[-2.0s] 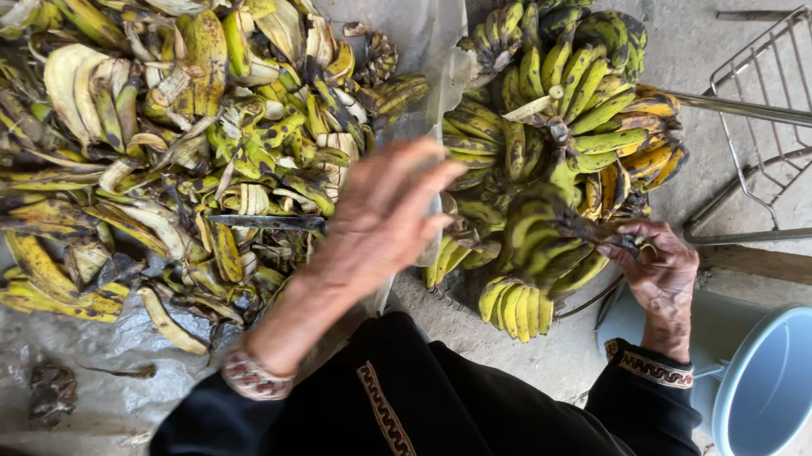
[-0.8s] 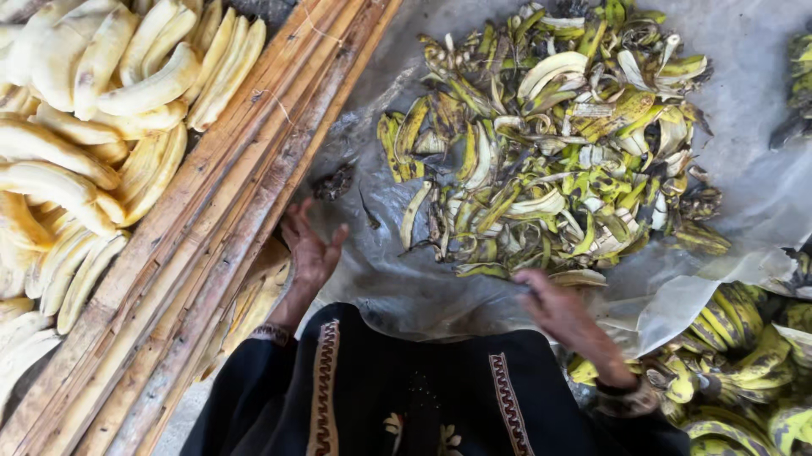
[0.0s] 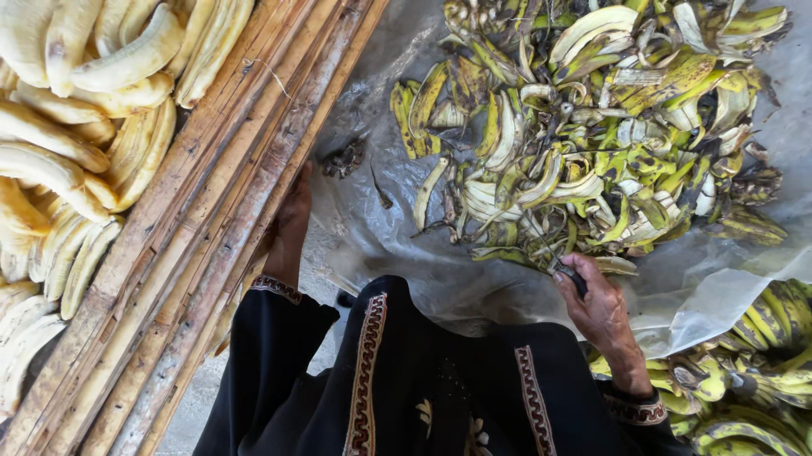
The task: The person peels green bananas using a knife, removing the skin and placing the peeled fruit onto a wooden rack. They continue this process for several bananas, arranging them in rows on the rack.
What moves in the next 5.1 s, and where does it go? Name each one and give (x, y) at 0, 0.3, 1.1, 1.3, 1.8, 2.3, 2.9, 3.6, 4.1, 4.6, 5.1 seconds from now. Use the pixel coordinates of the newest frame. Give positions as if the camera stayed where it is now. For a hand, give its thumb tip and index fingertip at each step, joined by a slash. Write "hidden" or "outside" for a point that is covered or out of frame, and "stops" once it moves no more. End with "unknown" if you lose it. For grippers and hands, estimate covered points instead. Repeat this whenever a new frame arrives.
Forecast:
dark-handled knife: (561, 263) (558, 264) (556, 267) (567, 276) (564, 270) hidden hidden (729, 289) hidden hidden hidden
translucent plastic sheet: (533, 279) (533, 279) (533, 279) (543, 279) (584, 153) (651, 197) (663, 191) outside stops
left hand: (275, 168)/(291, 151) (346, 185)/(353, 165) (286, 172)/(298, 151) (341, 180)/(340, 150) (544, 277)/(567, 220) (461, 262)/(454, 207) (495, 280)/(502, 227) (527, 323)/(538, 256) (509, 314)/(521, 259) (518, 318)/(519, 260) (534, 305)/(539, 243)
right hand: (558, 277)/(567, 258) (557, 281)/(568, 262) (556, 288)/(568, 267) (555, 292)/(567, 268) (569, 227)/(582, 217) (777, 234)/(804, 231) (704, 252)/(730, 231) (704, 353)/(745, 344) (617, 356)/(628, 348) (636, 391)/(643, 391) (689, 425)/(706, 413)

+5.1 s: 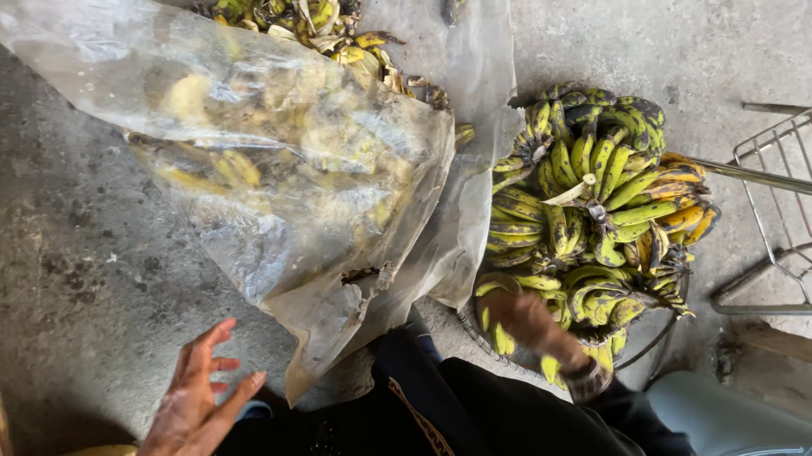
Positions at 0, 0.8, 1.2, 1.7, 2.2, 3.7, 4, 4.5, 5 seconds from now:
translucent plastic sheet: (324, 184) (301, 234) outside stops
left hand: (263, 377)/(225, 317) (312, 349)/(246, 333) (328, 418)/(306, 352) outside outside unknown
right hand: (488, 305)/(485, 289) (510, 166)/(511, 172) (320, 266)/(318, 262) (213, 415)/(205, 382) (151, 398)/(160, 392) unknown

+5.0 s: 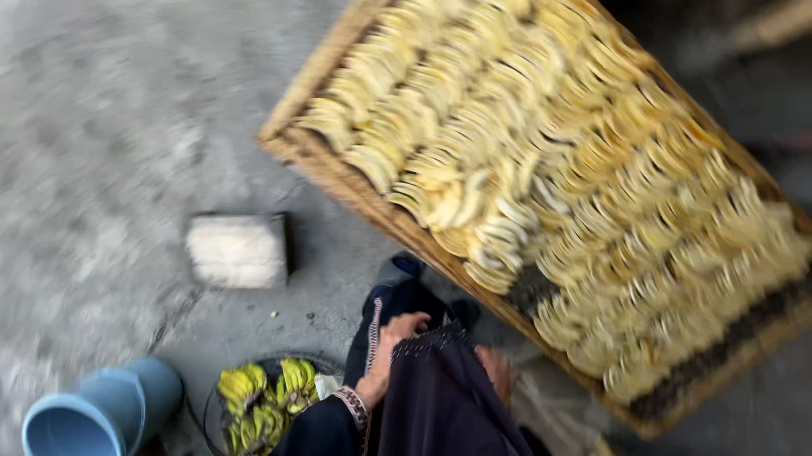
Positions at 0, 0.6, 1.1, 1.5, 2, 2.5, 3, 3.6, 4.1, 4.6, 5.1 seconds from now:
peeled banana slice: hidden (568, 183) (568, 166) (574, 173) (592, 279) (601, 270) (596, 264) (587, 269) stops
peeled banana slice: hidden (565, 182) (565, 164) (572, 171) (581, 269) (578, 243) (562, 237) (591, 277) (592, 275) (575, 275) (575, 275)
left hand: (422, 332)/(425, 314) (499, 234)/(498, 221) (522, 215)/(521, 204) (535, 204)/(533, 189) (572, 270)/(574, 263) (579, 249)/(582, 248) (566, 245)/(564, 233) (585, 272)/(577, 252) (578, 280)/(575, 268) (577, 281)/(574, 269) (555, 249)/(557, 236)
right hand: (472, 352)/(475, 346) (544, 221)/(555, 213) (555, 176)/(573, 169) (560, 181)/(568, 174) (586, 278)/(588, 273) (603, 273)/(607, 279) (607, 267)/(608, 273) (591, 278)/(589, 274) (601, 278)/(615, 282) (608, 254)/(611, 251) (594, 204)/(604, 203)

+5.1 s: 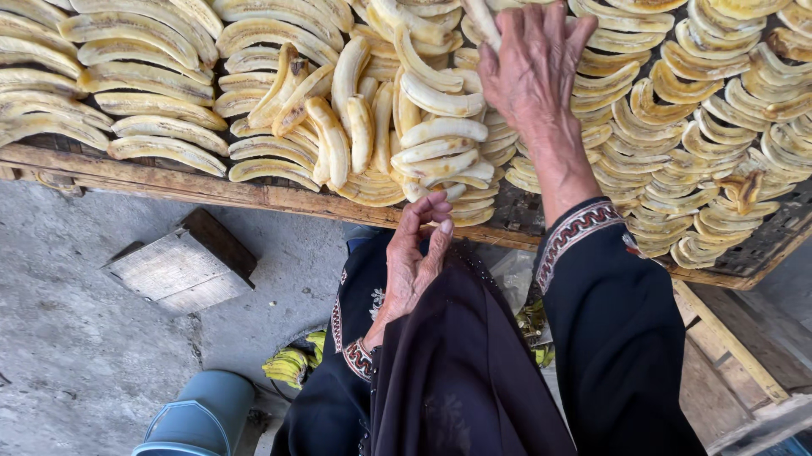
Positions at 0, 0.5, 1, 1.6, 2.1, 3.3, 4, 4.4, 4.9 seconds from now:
peeled banana slice: (483, 22) (519, 216) (565, 218) (575, 217) (723, 315) (729, 205) (755, 208) (723, 196) (765, 199)
peeled banana slice: (477, 25) (511, 215) (506, 220) (502, 236) (576, 310) (699, 200) (715, 197) (722, 202) (759, 220)
left hand: (449, 225)/(441, 194) (492, 226)/(496, 203) (506, 231)/(507, 206) (485, 233)/(494, 212) (544, 293)/(551, 270) (655, 207)/(650, 192) (670, 208)/(666, 196) (677, 206)/(669, 195) (723, 207)/(692, 188)
right hand: (488, 49)/(504, 35) (504, 240)/(509, 223) (558, 216)/(550, 206) (577, 217)/(565, 208) (718, 310)/(703, 303) (720, 206)/(709, 205) (740, 210)/(729, 212) (715, 201)/(711, 202) (716, 228)/(707, 215)

